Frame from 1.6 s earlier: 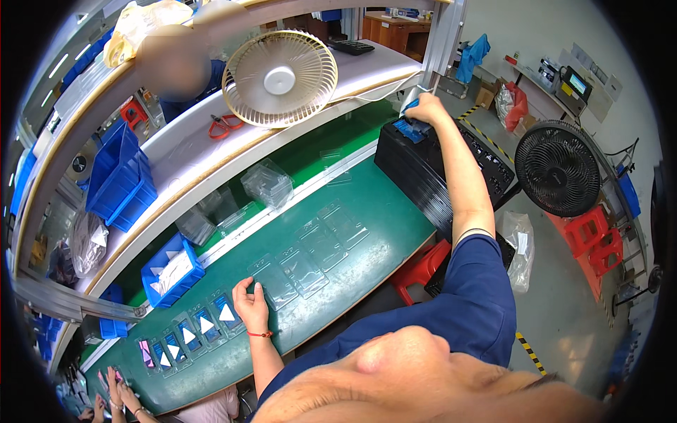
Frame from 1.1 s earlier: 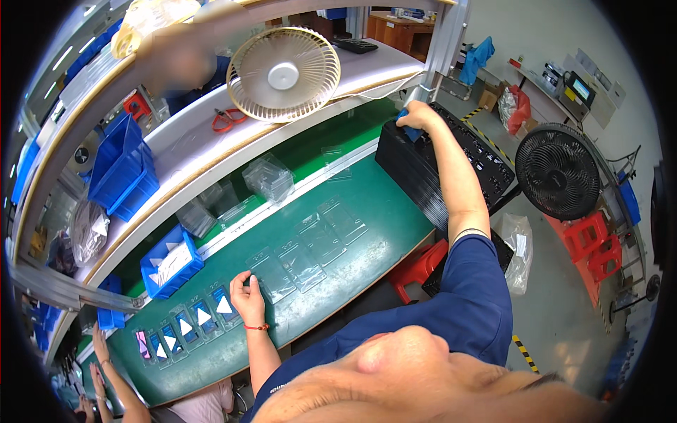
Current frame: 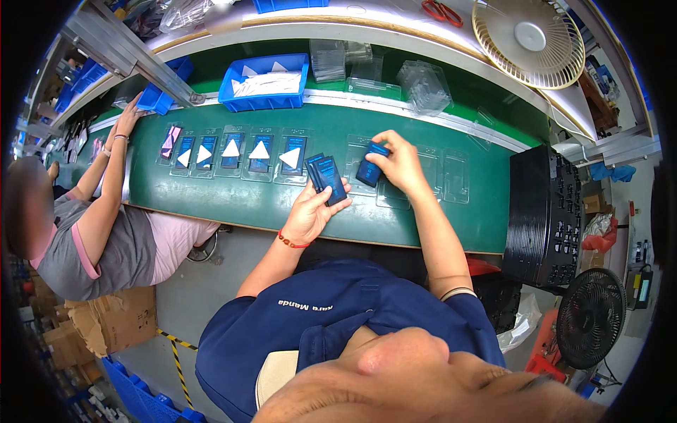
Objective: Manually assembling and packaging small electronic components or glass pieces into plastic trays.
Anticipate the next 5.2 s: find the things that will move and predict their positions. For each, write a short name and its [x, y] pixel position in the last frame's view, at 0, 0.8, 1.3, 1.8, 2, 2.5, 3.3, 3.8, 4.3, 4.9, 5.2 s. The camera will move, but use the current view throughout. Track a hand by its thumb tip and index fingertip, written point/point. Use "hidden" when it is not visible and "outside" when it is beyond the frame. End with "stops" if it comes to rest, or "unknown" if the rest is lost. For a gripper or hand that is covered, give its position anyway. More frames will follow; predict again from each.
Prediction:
blue-labeled phone battery: [331, 181] [370, 189] [397, 179] [405, 170] stops
blue-labeled phone battery: hidden [347, 186] [372, 198] [403, 193] [439, 179] [424, 185] [423, 189] [419, 187] [411, 186] stops
blue-labeled phone battery: [316, 173] [339, 181] [358, 191] [375, 188] [388, 188] [385, 187] [391, 184] [402, 189] [390, 184] [393, 188] [388, 181]
left hand: [329, 187]/[333, 170] [357, 198]/[354, 179] [370, 204]/[375, 191] [386, 205]/[386, 186] [393, 202]/[395, 187] [392, 200]/[393, 182] [396, 197]/[398, 178] [404, 202]/[410, 188] [389, 193]/[395, 179] [392, 196]/[398, 188] [388, 189]/[394, 180]
right hand: [369, 158]/[375, 143] [375, 189]/[379, 162] [399, 187]/[401, 166] [407, 192]/[418, 169] [438, 178]/[447, 162] [426, 186]/[431, 166] [422, 205]/[427, 183] [417, 207]/[422, 187] [403, 203]/[415, 186] [398, 200]/[412, 186] [397, 201]/[411, 185]

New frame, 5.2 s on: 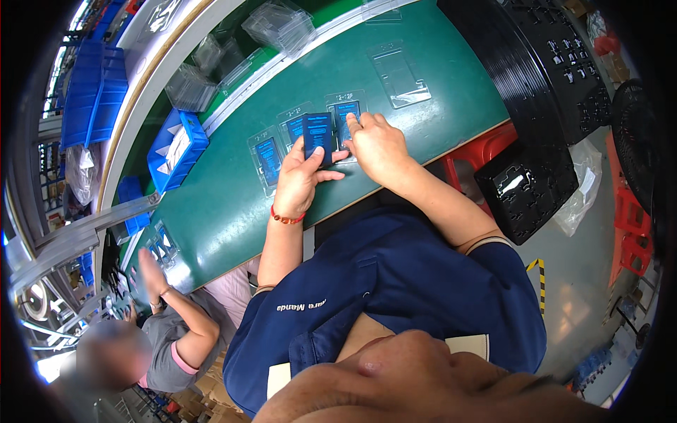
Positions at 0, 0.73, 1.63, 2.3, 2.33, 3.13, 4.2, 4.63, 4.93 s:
blue-labeled phone battery: [347, 121] [347, 117] [330, 124] stops
blue-labeled phone battery: [317, 139] [329, 141] [312, 146] [397, 83] [396, 86] [380, 108] [334, 109] stops
clear plastic blister tray: [400, 76] [400, 76] [400, 76] [400, 76] [400, 76] [378, 113] [336, 111] stops
left hand: [321, 147]/[326, 131] [328, 148]/[335, 133] [316, 155]/[321, 141] [380, 148]/[358, 114] [380, 147]/[358, 113] [376, 134]/[367, 107] outside outside outside/[185, 403]
right hand: [350, 144]/[353, 117] [349, 143]/[351, 117] [355, 134]/[352, 113] [399, 75]/[395, 53] [398, 78]/[392, 57] [385, 107]/[381, 82] [343, 113]/[335, 82] [341, 99]/[335, 65] [361, 92]/[363, 57]

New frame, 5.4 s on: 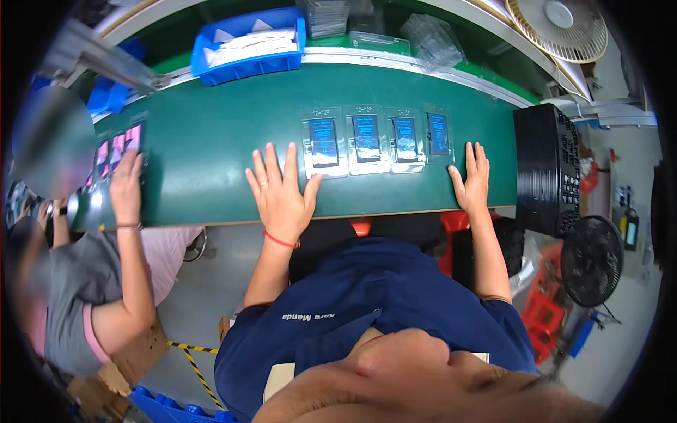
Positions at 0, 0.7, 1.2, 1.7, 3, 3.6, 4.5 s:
bunch of white triangular picks: hidden hidden hidden [253, 46] [296, 92] [241, 46] hidden
left hand: [320, 177]/[292, 147] [329, 187]/[308, 154] [315, 183]/[300, 156] [254, 51]/[255, 43] [283, 83]/[284, 80] [230, 40]/[203, 31] [344, 110]/[330, 89]
right hand: [452, 168]/[472, 144] [454, 170]/[473, 144] [448, 169]/[467, 144] [440, 173]/[459, 147] [319, 111]/[318, 93] [329, 133]/[330, 129] [356, 134]/[361, 115]

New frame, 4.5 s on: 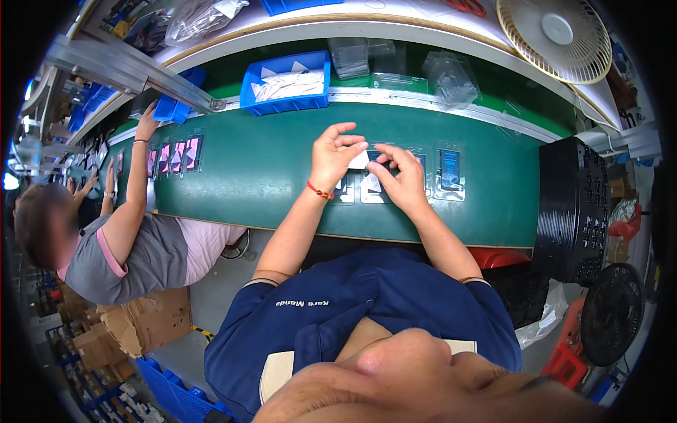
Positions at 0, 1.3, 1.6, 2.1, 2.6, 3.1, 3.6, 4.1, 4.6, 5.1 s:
blue-labeled phone battery: [341, 182] [331, 168] [260, 160] [211, 162] stops
blue-labeled phone battery: [373, 172] [376, 172] [294, 160] [235, 159] stops
blue-labeled phone battery: [419, 169] [412, 176] [326, 166] [294, 160] [263, 155] stops
blue-labeled phone battery: [450, 170] [443, 166] [360, 156] [298, 152] stops
clear plastic blister tray: [341, 185] [332, 172] [260, 162] [211, 164] stops
clear plastic blister tray: [373, 178] [376, 175] [294, 163] [235, 159] stops
clear plastic blister tray: [419, 170] [412, 178] [327, 168] [294, 161] [263, 155] stops
clear plastic blister tray: [450, 172] [443, 169] [360, 159] [299, 153] stops
white triangular pick: [370, 183] hidden [292, 170] [234, 168] stops
white triangular pick: hidden [411, 179] [329, 171] [295, 164] [263, 158] stops
white triangular pick: [360, 161] hidden [355, 160] [296, 155] stops
black molded plastic tray: [590, 211] [590, 211] [590, 211] [590, 211] [590, 212] [575, 305] [513, 305] [511, 298] [527, 293] [527, 293]
left hand: [363, 144]/[354, 125] [381, 190]/[365, 161] [302, 173]/[288, 149] [303, 142]/[292, 126] [436, 231]/[446, 219] [431, 224]/[443, 213] [431, 226]/[443, 215] [434, 226]/[443, 216] [438, 223]/[447, 217] [439, 223]/[447, 218]
right hand: [372, 166]/[377, 149] [422, 207]/[422, 163] [339, 203]/[339, 151] [391, 153]/[404, 118] [569, 224]/[579, 211] [567, 287]/[577, 290] [515, 274]/[516, 278] [501, 274]/[508, 282] [458, 94]/[489, 73] [458, 91]/[485, 69]

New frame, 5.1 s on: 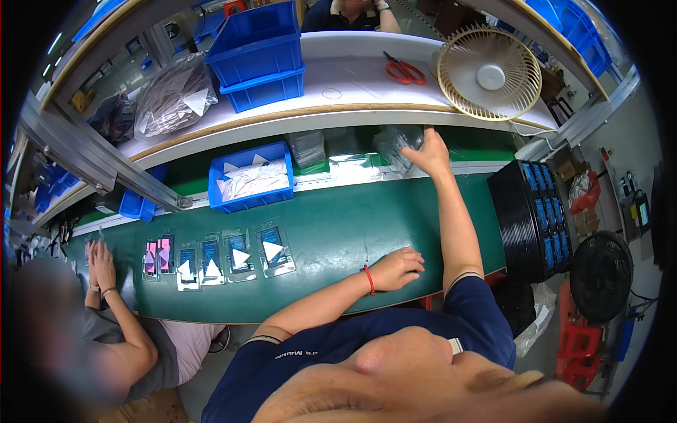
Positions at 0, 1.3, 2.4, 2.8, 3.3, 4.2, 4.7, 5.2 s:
clear plastic blister tray: hidden [400, 222] [466, 225] stops
clear plastic blister tray: [400, 148] [388, 217] [382, 231] [361, 221] [344, 228] [337, 223] stops
bunch of blue-labeled phone batteries: hidden hidden hidden hidden hidden [546, 237] [563, 233] [556, 234]
left hand: [415, 277]/[421, 270] [387, 223]/[384, 224] [372, 227]/[373, 231] [354, 227]/[353, 233] [321, 216]/[322, 219] [314, 217]/[300, 201] [311, 215]/[303, 205] [313, 215]/[306, 206]
right hand: [404, 154]/[424, 125] [405, 233]/[413, 210] [387, 232]/[402, 210] [358, 237]/[368, 210] [396, 224]/[413, 203] [553, 230]/[557, 228] [562, 239]/[568, 231] [553, 243]/[559, 232]

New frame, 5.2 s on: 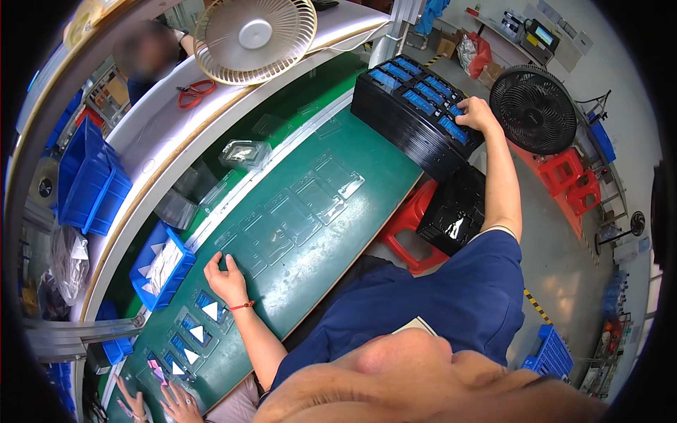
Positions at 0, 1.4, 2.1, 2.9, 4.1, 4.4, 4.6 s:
bunch of blue-labeled phone batteries: [458, 110] [431, 80] [420, 84] [255, 277] [242, 291] [268, 270] [270, 266]
blue-labeled phone battery: hidden hidden hidden [265, 267] [246, 257] stops
blue-labeled phone battery: hidden hidden hidden hidden [259, 276] [273, 220] [272, 232]
left hand: [227, 257]/[218, 254] [233, 256]/[226, 255] [230, 255]/[224, 253] [275, 277]/[266, 261] [263, 285]/[253, 278] [275, 273]/[270, 258] [277, 268]/[272, 254]
right hand: [461, 120]/[461, 105] [431, 90]/[437, 78] [420, 94]/[427, 82] [265, 258]/[252, 252] [263, 269]/[243, 250] [275, 219]/[263, 205] [277, 226]/[264, 216]

